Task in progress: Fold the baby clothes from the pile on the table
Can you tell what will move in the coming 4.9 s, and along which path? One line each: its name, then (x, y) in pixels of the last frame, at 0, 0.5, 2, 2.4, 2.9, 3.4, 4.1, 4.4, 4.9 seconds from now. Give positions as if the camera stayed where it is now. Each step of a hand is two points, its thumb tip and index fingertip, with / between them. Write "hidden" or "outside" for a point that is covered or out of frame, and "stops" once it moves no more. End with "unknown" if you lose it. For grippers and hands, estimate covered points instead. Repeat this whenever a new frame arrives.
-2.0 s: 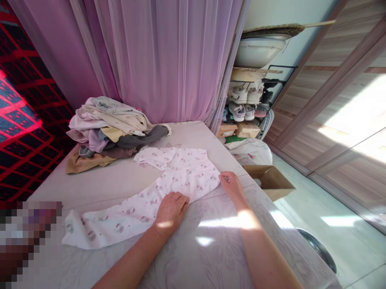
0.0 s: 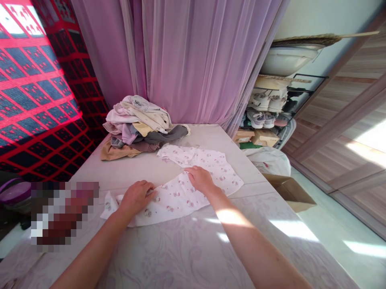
left hand: (154, 191)/(153, 193) (146, 198)/(142, 194) (106, 201)/(101, 202) (97, 199)/(94, 207) (144, 205)/(149, 198) (173, 203)/(173, 206) (168, 207)/(168, 209) (166, 207)/(168, 207) (165, 206)/(165, 209)
right hand: (190, 174)/(185, 171) (189, 171)/(188, 171) (194, 201)/(191, 203) (196, 200)/(192, 203) (195, 206)/(189, 207) (192, 203)/(189, 206) (191, 205)/(187, 205) (182, 205)/(181, 209) (183, 205)/(182, 210)

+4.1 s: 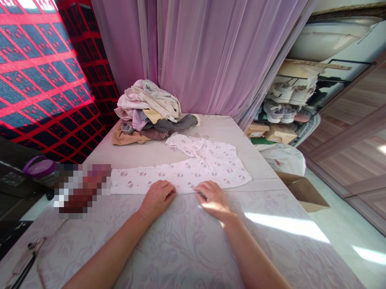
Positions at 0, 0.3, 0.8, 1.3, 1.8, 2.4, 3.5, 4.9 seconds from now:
left hand: (174, 193)/(174, 195) (173, 193)/(175, 193) (172, 191)/(172, 194) (171, 189)/(171, 194) (172, 195)/(172, 197) (179, 212)/(186, 194) (179, 215)/(183, 189) (143, 179)/(137, 169)
right hand: (197, 193)/(193, 193) (189, 192)/(187, 195) (189, 193)/(188, 196) (190, 192)/(188, 196) (190, 194)/(188, 198) (204, 202)/(197, 192) (231, 184)/(234, 176) (212, 185)/(210, 179)

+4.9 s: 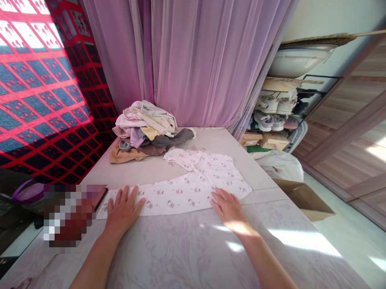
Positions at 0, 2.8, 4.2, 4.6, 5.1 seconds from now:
white patterned baby pants: (188, 185) (200, 179) (213, 134) (215, 147) (210, 129)
left hand: (142, 199)/(136, 188) (194, 172)/(190, 173) (178, 140)/(173, 138) (205, 208)/(193, 176) (156, 163)/(160, 152)
right hand: (213, 201)/(211, 193) (238, 157)/(235, 148) (297, 27)/(292, 30) (274, 38)/(269, 40) (256, 81)/(263, 87)

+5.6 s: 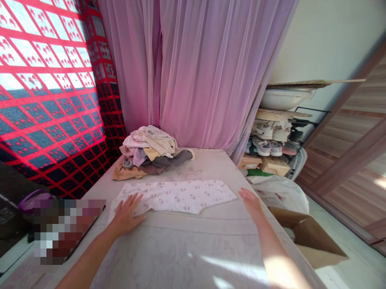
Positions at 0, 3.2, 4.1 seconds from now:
white patterned baby pants: (178, 196) (184, 210) (187, 203)
right hand: (239, 194)/(236, 191) (227, 184)/(230, 184) (222, 209)/(219, 211)

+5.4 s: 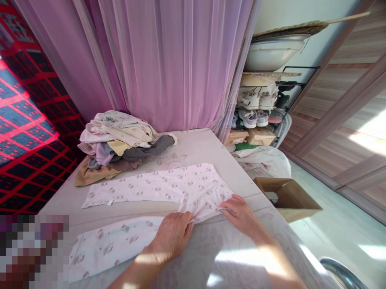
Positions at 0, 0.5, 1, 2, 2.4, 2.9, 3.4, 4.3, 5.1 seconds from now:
left hand: (191, 221)/(190, 225) (182, 192)/(185, 193) (186, 198)/(188, 188) (177, 185)/(175, 174) (150, 187)/(149, 177) (95, 194)/(88, 198) unknown
right hand: (221, 207)/(219, 210) (224, 186)/(226, 191) (220, 185)/(224, 185) (195, 174)/(197, 167) (196, 175)/(198, 168) (197, 175)/(198, 168) (196, 175)/(199, 168) (197, 175)/(199, 168) (163, 183)/(163, 175)

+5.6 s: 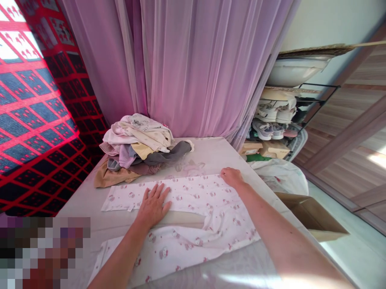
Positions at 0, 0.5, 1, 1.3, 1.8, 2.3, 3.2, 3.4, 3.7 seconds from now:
left hand: (168, 202)/(169, 189) (168, 201)/(169, 189) (168, 201)/(169, 189) (168, 202)/(169, 189) (169, 201)/(169, 189) (169, 203)/(170, 191) (190, 215)/(193, 215) (190, 215)/(192, 218) (194, 210)/(194, 213)
right hand: (222, 174)/(221, 175) (200, 184)/(196, 184) (199, 183)/(193, 181) (203, 185)/(200, 178) (202, 188)/(202, 179) (199, 193)/(202, 181) stops

